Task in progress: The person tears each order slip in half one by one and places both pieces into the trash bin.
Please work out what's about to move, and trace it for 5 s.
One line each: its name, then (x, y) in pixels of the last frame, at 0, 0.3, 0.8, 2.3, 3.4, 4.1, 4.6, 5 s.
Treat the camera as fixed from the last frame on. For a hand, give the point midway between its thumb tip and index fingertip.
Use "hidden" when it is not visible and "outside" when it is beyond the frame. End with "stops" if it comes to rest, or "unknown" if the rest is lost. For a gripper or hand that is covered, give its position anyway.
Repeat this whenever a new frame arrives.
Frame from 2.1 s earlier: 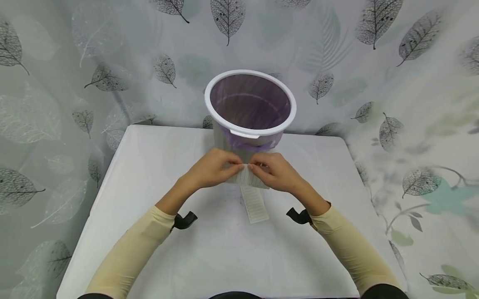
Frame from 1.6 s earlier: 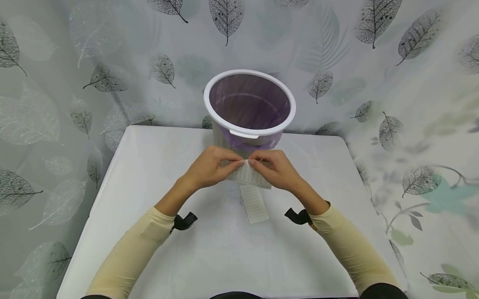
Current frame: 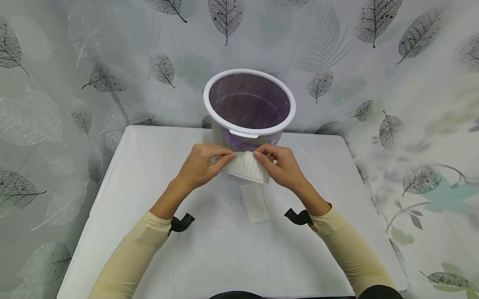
white lined order slip: (247, 166) (247, 165) (250, 163) (232, 100) (235, 106) hidden hidden hidden
left hand: (236, 157) (236, 157) (231, 154) (229, 91) (236, 102) (220, 121) (221, 160) (233, 182)
right hand: (256, 156) (256, 156) (261, 152) (277, 100) (277, 97) (285, 124) (275, 164) (261, 197)

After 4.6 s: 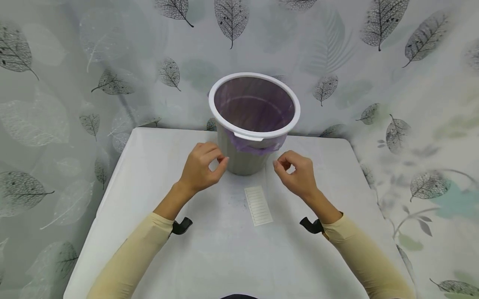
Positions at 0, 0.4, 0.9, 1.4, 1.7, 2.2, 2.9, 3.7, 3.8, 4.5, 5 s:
white lined order slip: (258, 205) (258, 205) (259, 205) (255, 206) (252, 206) (248, 196) (248, 194) (250, 190) (250, 187) (250, 183) (253, 181)
left hand: (226, 161) (237, 184) (238, 193) (242, 190) (250, 189) (247, 185) (250, 184) (250, 179) (248, 178) (244, 173) (242, 171)
right hand: (280, 166) (265, 200) (266, 211) (261, 208) (261, 204) (255, 188) (251, 183) (255, 178) (258, 176) (263, 171) (266, 168)

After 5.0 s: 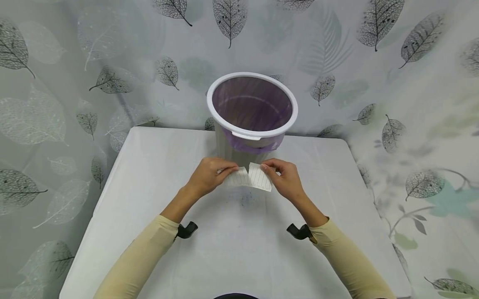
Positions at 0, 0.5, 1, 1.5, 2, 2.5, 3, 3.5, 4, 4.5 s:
white lined order slip: (251, 179) (237, 175) (230, 172) (227, 164) (222, 142) (224, 120) (227, 107) (232, 106) (239, 107) (240, 110)
left hand: (240, 170) (238, 167) (230, 163) (226, 155) (220, 132) (222, 108) (227, 94) (234, 95) (243, 99) (243, 102)
right hand: (264, 167) (266, 165) (271, 162) (276, 157) (287, 135) (290, 108) (284, 99) (277, 96) (273, 103) (272, 104)

